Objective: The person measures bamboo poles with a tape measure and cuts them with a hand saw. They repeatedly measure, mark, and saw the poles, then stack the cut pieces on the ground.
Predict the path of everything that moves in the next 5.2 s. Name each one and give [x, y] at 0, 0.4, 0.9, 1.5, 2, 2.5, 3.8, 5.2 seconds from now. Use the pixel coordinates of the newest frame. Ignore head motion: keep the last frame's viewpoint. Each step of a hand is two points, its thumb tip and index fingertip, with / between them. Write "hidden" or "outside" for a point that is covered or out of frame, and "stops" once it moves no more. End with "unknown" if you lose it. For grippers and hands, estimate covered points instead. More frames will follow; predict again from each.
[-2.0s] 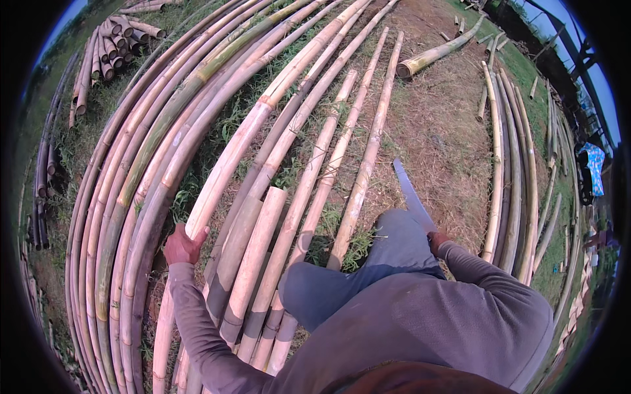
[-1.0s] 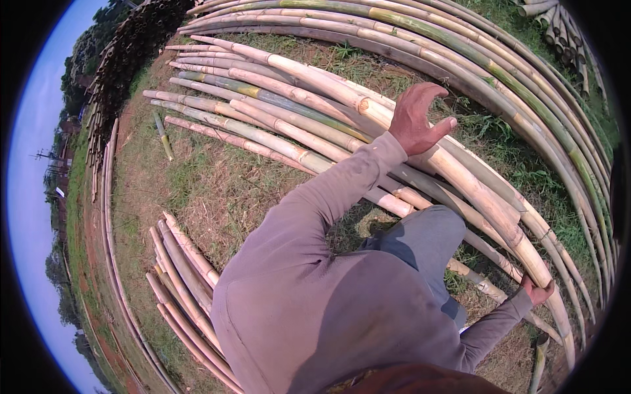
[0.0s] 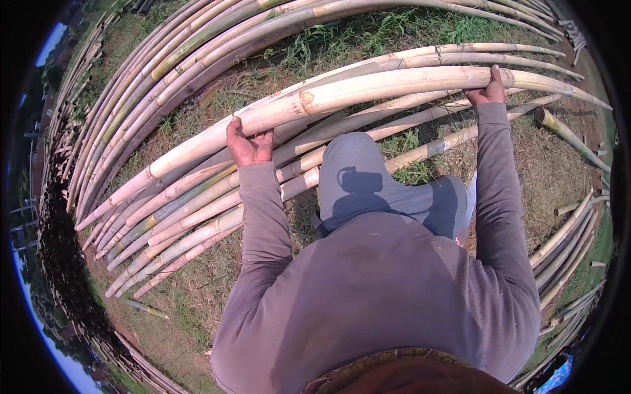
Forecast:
long pale bamboo pole: [365, 90] [377, 89] [341, 77] [358, 36] stops
long pinkish-brown bamboo pole: [232, 59] [232, 59] [232, 59] [232, 59] [308, 16] [313, 21] [341, 50] [362, 160]
left hand: [233, 118]/[242, 113] [208, 128]/[215, 123] [192, 133]/[191, 143] [279, 48]/[267, 32] [286, 41]/[269, 32] [275, 54]/[271, 35] [278, 85]/[273, 67] [258, 172]/[275, 160]
right hand: [493, 65]/[481, 62] [462, 70]/[454, 69] [391, 77]/[398, 92] [361, 102]/[364, 79] [367, 125]/[368, 94] [401, 131]/[407, 113] [432, 132]/[440, 126] [554, 148]/[537, 130]

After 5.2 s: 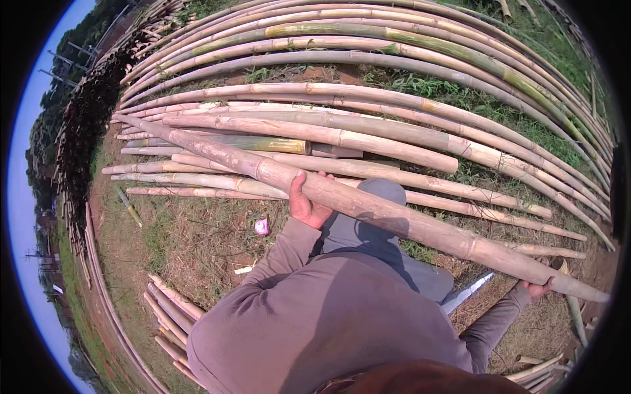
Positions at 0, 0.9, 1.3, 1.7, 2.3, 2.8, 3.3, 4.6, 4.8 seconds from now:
long pinkish-brown bamboo pole: [385, 213] [446, 206] [441, 207] [448, 194] [379, 174] [498, 183] stops
hand saw with orange handle: [463, 295] [463, 295] [463, 295] [463, 295] [463, 295] [463, 295] [463, 295] [434, 290] [432, 295]
pink and blue tape measure: [262, 228] [262, 228] [262, 228] [262, 228] [262, 228] [251, 208] [260, 236] [353, 253] [349, 279]
left hand: [296, 173]/[315, 172] [298, 191]/[303, 168] [296, 176]/[300, 157] [288, 166]/[291, 150] [274, 170]/[272, 154] [264, 213]/[252, 204] [265, 243]/[255, 227] [313, 232]/[311, 226] [308, 253]/[300, 239]
right hand: [554, 281]/[547, 258] [487, 220]/[473, 209] [466, 200]/[461, 197] [455, 187]/[449, 186] [407, 254]/[416, 255] [420, 260]/[429, 256] [412, 257]/[422, 255] [392, 306]/[405, 309] [392, 303]/[401, 309]

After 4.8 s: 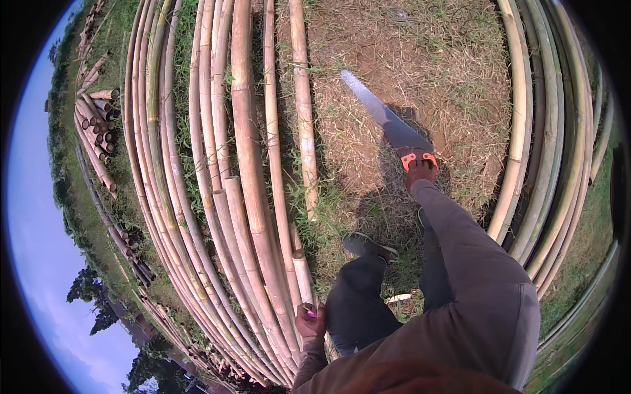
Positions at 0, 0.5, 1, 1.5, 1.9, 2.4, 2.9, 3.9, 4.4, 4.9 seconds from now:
hand saw with orange handle: [396, 128] [503, 197] hidden hidden hidden hidden hidden hidden hidden hidden
pink and blue tape measure: [311, 314] [366, 323] outside hidden hidden hidden hidden hidden hidden hidden
left hand: [322, 305]/[312, 309] [375, 313]/[353, 297] [536, 23]/outside unknown
right hand: [405, 182]/[414, 165] [487, 227]/[498, 208] unknown

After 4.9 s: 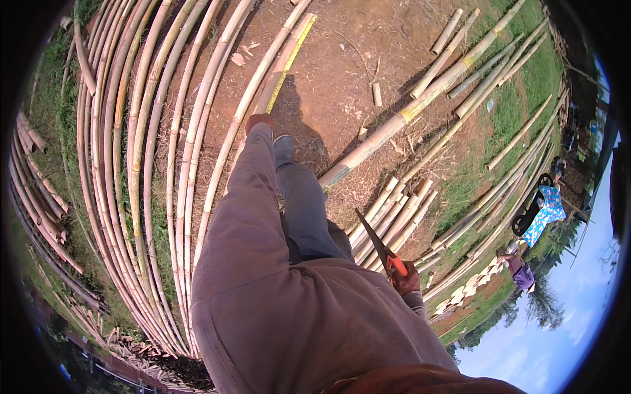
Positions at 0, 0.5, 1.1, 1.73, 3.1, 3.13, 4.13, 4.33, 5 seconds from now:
hand saw with orange handle: [382, 249] [378, 230] [370, 237] [354, 274] [288, 342] [287, 342] [223, 321] stops
pink and blue tape measure: [264, 115] [264, 119] [212, 273] [216, 329] [218, 327] [218, 326] [206, 298] stops
left hand: [267, 119]/[262, 122] [264, 121]/[259, 126] [213, 272]/[212, 270] [217, 328]/[215, 325] [220, 327]/[219, 324] [219, 326]/[218, 324] [208, 298]/[207, 296] stops
right hand: [392, 270]/[399, 264] [393, 260]/[401, 253] [389, 240]/[391, 234] [370, 268]/[376, 260] [304, 341]/[306, 340] [303, 341]/[305, 340] [239, 321]/[237, 318] stops

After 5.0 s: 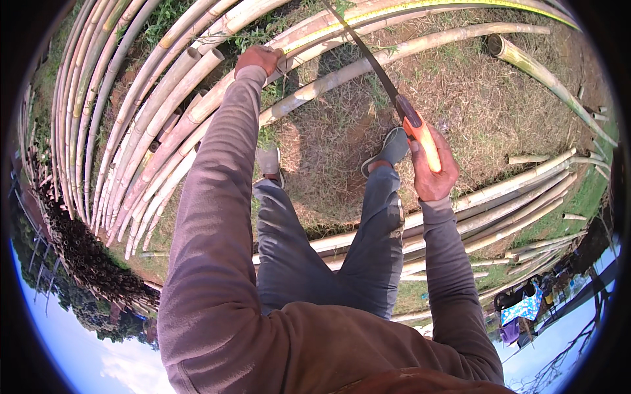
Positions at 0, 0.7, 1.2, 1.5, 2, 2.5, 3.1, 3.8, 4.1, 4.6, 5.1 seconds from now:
hand saw with orange handle: [388, 87] [383, 86] [382, 86] [393, 79] [576, 223] [547, 226] [409, 194] [334, 148] stops
pink and blue tape measure: [270, 53] [271, 52] [273, 53] [274, 55] [375, 133] [298, 190] [179, 220] [175, 153] [184, 149] [181, 149] [168, 148]
left hand: [281, 51]/[269, 54] [282, 52]/[271, 56] [284, 52]/[272, 57] [285, 54]/[278, 59] [386, 134]/[378, 125] [304, 195]/[301, 186] [182, 218]/[184, 217] [178, 150]/[179, 148] [187, 144]/[187, 143] [185, 144]/[186, 143] [178, 142]/[178, 141]
right hand: [416, 146]/[427, 126] [410, 142]/[421, 123] [410, 141]/[419, 122] [430, 139]/[442, 121] [543, 247]/[557, 240] [534, 246]/[545, 229] [400, 194]/[424, 183] [352, 33]/[354, 29] [351, 20]/[355, 18] [346, 17]/[349, 17] [354, 14]/[359, 17]

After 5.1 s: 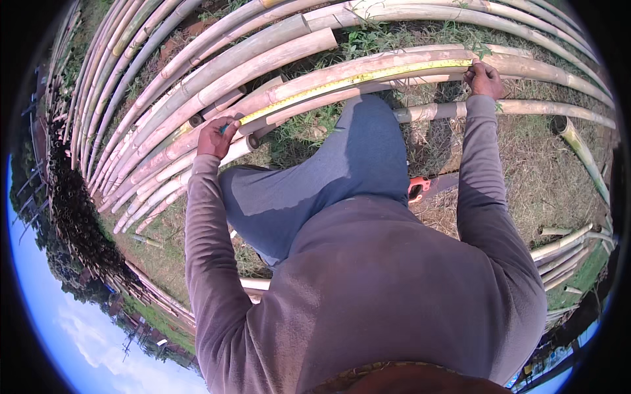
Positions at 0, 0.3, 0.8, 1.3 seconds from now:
pink and blue tape measure: [226, 127] [181, 162] [183, 146] [186, 144]
left hand: [237, 126]/[234, 126] [193, 152]/[190, 155] [190, 142]/[186, 144] [191, 141]/[185, 143]
right hand: [472, 58]/[474, 62] [485, 56]/[488, 60] [497, 57]/[500, 58] [366, 15]/[377, 3]

